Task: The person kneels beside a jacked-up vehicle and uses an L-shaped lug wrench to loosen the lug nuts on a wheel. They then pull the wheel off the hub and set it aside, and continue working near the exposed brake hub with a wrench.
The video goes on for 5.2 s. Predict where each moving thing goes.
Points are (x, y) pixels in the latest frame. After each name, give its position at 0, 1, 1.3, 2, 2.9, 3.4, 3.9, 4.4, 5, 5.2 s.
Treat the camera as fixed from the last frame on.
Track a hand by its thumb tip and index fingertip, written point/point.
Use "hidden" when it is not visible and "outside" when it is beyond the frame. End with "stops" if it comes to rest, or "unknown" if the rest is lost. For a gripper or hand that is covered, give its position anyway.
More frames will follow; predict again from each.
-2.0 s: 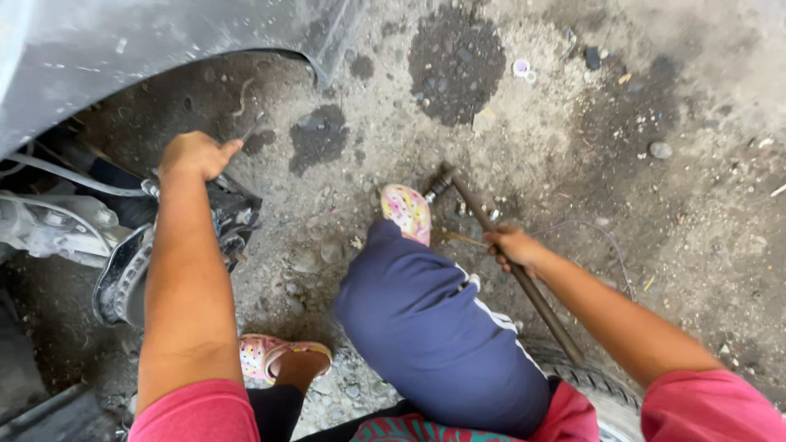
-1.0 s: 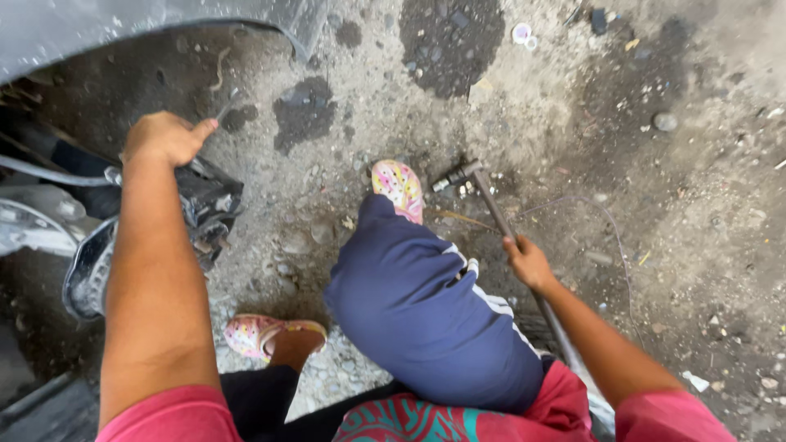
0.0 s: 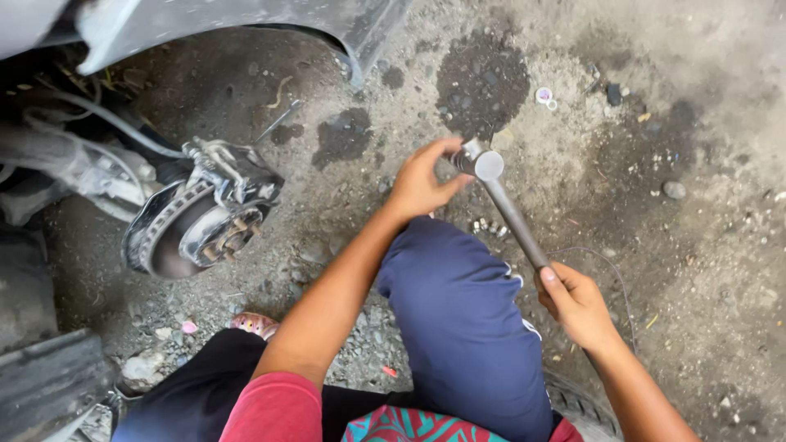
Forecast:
long metal L-shaped lug wrench with socket: (536, 255) (319, 248) (322, 266) (433, 140) (435, 221) (370, 211) (326, 158) (323, 161) (305, 159) (306, 163)
silver combination wrench: (279, 119) (279, 119) (279, 119) (279, 119) (279, 119) (279, 119) (266, 133) hidden hidden hidden
left hand: (462, 182)/(453, 143) (371, 237)/(362, 244) (373, 248)/(366, 247) (363, 262)/(349, 255) (315, 157)/(359, 175) (307, 133)/(335, 160) (239, 144)/(235, 139) (235, 138)/(229, 121) (274, 174)/(250, 160) (281, 179)/(254, 165)
right hand: (546, 270)/(542, 292) (372, 224)/(400, 216) (372, 254)/(398, 245) (434, 168)/(453, 178) (527, 207)/(488, 213) (429, 238)/(435, 247) (367, 205)/(380, 213) (362, 209)/(373, 216) (350, 187)/(367, 197) (353, 188)/(371, 200)

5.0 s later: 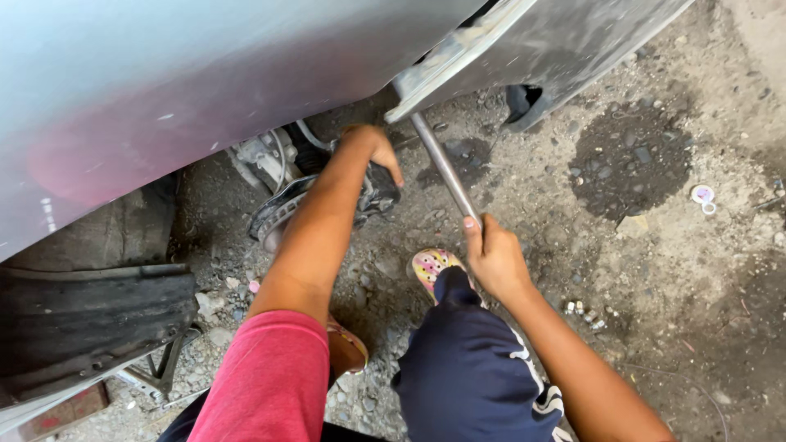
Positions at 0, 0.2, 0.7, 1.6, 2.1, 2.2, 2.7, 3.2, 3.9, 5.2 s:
long metal L-shaped lug wrench with socket: (459, 196) (454, 196) (465, 212) (482, 203) (495, 210) (496, 207) (501, 299) (595, 284) stops
silver combination wrench: hidden hidden (417, 139) (416, 145) (421, 146) (422, 146) hidden hidden hidden (459, 214)
left hand: (398, 182)/(377, 160) (404, 190)/(380, 165) (403, 191)/(381, 161) (403, 195)/(378, 162) (403, 194)/(376, 162) (402, 194)/(374, 168) (394, 185)/(369, 160) (396, 147)/(371, 140) (374, 118)/(352, 99) (366, 88)/(346, 67)
right hand: (471, 223)/(479, 237) (471, 224)/(480, 239) (479, 229)/(487, 243) (491, 246)/(496, 249) (502, 252)/(501, 259) (499, 252)/(499, 260) (511, 322)/(518, 331) (481, 276)/(484, 267) (414, 161)/(411, 140) (452, 227)/(457, 230)

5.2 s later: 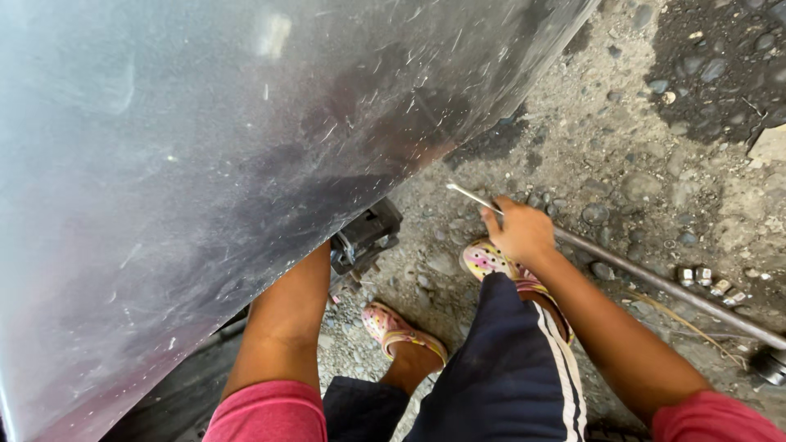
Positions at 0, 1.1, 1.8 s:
silver combination wrench: (481, 201) (570, 194) (570, 194)
left hand: (319, 108)/(294, 91) (323, 203)/(311, 184) (351, 207)/(348, 194)
right hand: (485, 210)/(497, 207) (360, 160)/(357, 143) (359, 158)/(359, 157)

